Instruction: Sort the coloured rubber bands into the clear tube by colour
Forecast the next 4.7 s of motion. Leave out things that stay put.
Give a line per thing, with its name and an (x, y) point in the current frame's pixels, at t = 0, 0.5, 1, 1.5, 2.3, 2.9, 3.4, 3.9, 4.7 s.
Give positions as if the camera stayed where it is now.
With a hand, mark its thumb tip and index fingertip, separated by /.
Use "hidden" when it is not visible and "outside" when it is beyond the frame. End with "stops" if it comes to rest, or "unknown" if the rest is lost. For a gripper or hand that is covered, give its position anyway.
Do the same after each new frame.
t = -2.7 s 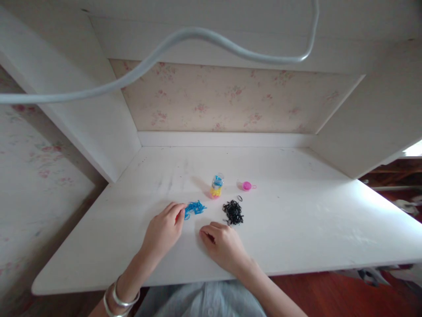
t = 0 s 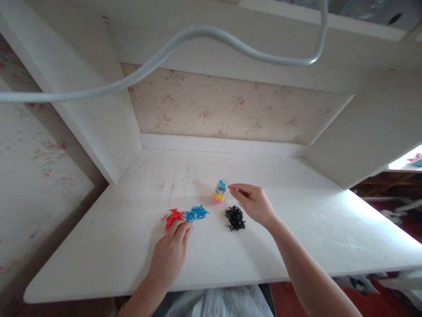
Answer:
blue rubber band: (192, 227) (218, 195) (227, 179) hidden hidden hidden hidden hidden hidden
blue rubber band: hidden hidden hidden hidden hidden (215, 212) (228, 181) (223, 180) hidden
left hand: (188, 231)/(191, 224) (217, 196)/(216, 193) (226, 179)/(227, 176) (218, 177)/(219, 176) (189, 224)/(191, 221) (189, 221)/(190, 224) (189, 219)/(190, 220) stops
right hand: (233, 190)/(228, 191) (222, 237)/(214, 238) (226, 237)/(217, 240) (226, 237)/(217, 239) (208, 218)/(206, 221) (221, 212)/(217, 217) (236, 182)/(232, 185) (229, 181)/(226, 184) (229, 181)/(226, 187)

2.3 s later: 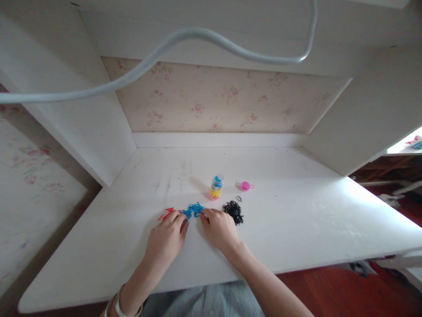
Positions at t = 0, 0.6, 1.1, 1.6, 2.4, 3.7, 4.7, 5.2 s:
blue rubber band: hidden (210, 209) (223, 177) (218, 177) hidden hidden hidden hidden
left hand: (185, 223)/(187, 220) (185, 220)/(187, 222) (185, 218)/(187, 218) (187, 217)/(187, 217) (186, 217)/(187, 217) (209, 178)/(209, 180) (219, 175)/(220, 178) (199, 183)/(201, 184)
right hand: (204, 215)/(203, 218) (217, 209)/(214, 214) (230, 178)/(227, 181) (224, 177)/(221, 180) (223, 177)/(221, 183) (238, 218)/(228, 221) (233, 231)/(223, 232) (211, 216)/(210, 215)

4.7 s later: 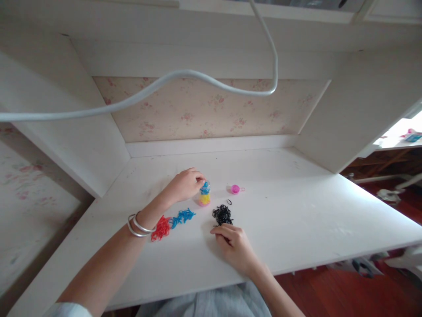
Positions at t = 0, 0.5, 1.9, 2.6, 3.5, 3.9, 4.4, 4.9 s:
blue rubber band: hidden hidden hidden hidden (188, 195) (203, 181) hidden hidden
left hand: (204, 180)/(206, 183) (182, 189)/(186, 190) (169, 221)/(172, 221) (169, 221)/(173, 218) (182, 196)/(185, 193) (198, 182)/(201, 178) (196, 183)/(199, 180) (172, 206)/(174, 207)
right hand: (220, 234)/(209, 237) (199, 222)/(199, 221) (209, 181)/(208, 184) (214, 191)/(206, 186) (219, 200)/(210, 202) (221, 238)/(210, 244) (219, 239)/(209, 242) (196, 224)/(195, 223)

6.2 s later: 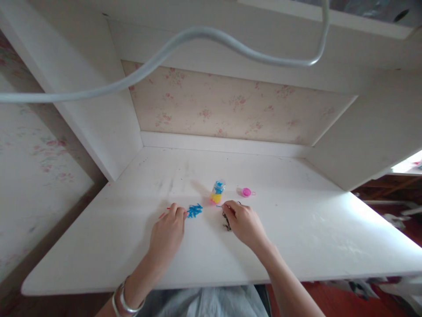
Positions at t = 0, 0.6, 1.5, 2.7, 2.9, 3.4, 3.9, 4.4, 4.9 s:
blue rubber band: (219, 207) (220, 181) hidden hidden hidden hidden hidden hidden hidden
blue rubber band: hidden hidden hidden hidden hidden hidden hidden (206, 204) (224, 184)
left hand: (185, 214)/(183, 216) (184, 210)/(183, 211) (185, 207)/(185, 208) (222, 178)/(221, 180) (221, 177)/(220, 180) (200, 188)/(199, 192) (188, 218)/(188, 219) (182, 220)/(186, 222) (179, 223)/(185, 219)
right hand: (227, 206)/(224, 211) (228, 181)/(225, 184) (231, 190)/(220, 185) (244, 220)/(234, 221) (243, 221)/(233, 222) (217, 226)/(209, 224) (204, 212)/(204, 215) (211, 210)/(209, 212) (233, 186)/(229, 188)

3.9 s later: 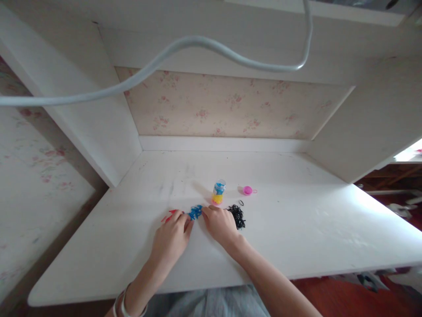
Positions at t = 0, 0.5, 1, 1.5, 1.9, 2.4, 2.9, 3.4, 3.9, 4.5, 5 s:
blue rubber band: hidden (207, 205) (224, 184) (220, 184) hidden hidden hidden hidden hidden hidden hidden
blue rubber band: hidden hidden hidden hidden hidden (213, 185) (222, 183) hidden hidden hidden hidden
blue rubber band: hidden hidden (208, 208) (208, 208) (208, 208) (208, 208) (208, 208) (208, 208) (214, 199) (221, 186) (220, 183)
left hand: (190, 221)/(190, 221) (184, 223)/(188, 224) (181, 226)/(187, 221) (182, 225)/(185, 220) (185, 217)/(185, 215) (209, 186)/(209, 187) (220, 183)/(219, 184) (198, 193)/(200, 193) (187, 232)/(189, 230) (188, 239)/(190, 240) (187, 239)/(190, 240)
right hand: (206, 213)/(205, 217) (213, 211)/(211, 213) (233, 186)/(228, 188) (228, 183)/(229, 191) (233, 188)/(228, 192) (222, 240)/(216, 245) (225, 242)/(217, 245) (222, 236)/(216, 240) (211, 213)/(213, 214) (224, 191)/(221, 193) (224, 182)/(220, 183)

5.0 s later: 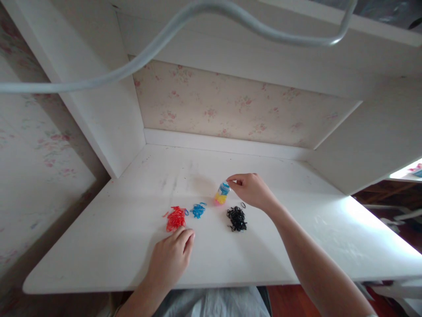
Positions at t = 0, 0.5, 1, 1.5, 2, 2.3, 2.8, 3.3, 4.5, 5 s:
blue rubber band: (186, 212) (186, 212) (186, 212) (189, 206) (193, 199) (195, 195) (226, 182) hidden hidden hidden
blue rubber band: (203, 204) (203, 204) (203, 204) (203, 204) (203, 204) hidden hidden hidden (224, 183) hidden
left hand: (191, 236)/(193, 237) (191, 236)/(193, 238) (192, 235)/(194, 237) (190, 215)/(188, 218) (190, 209)/(188, 213) (195, 196)/(194, 196) (225, 180)/(224, 182) (226, 179)/(226, 181) (196, 218)/(194, 220) (191, 215)/(192, 218)
right hand: (232, 182)/(227, 184) (239, 192)/(225, 187) (237, 191)/(225, 186) (246, 199)/(232, 193) (223, 232)/(212, 226) (214, 218)/(207, 202) (213, 213)/(210, 213) (213, 210)/(212, 213) (235, 182)/(234, 186) (239, 179)/(239, 187)

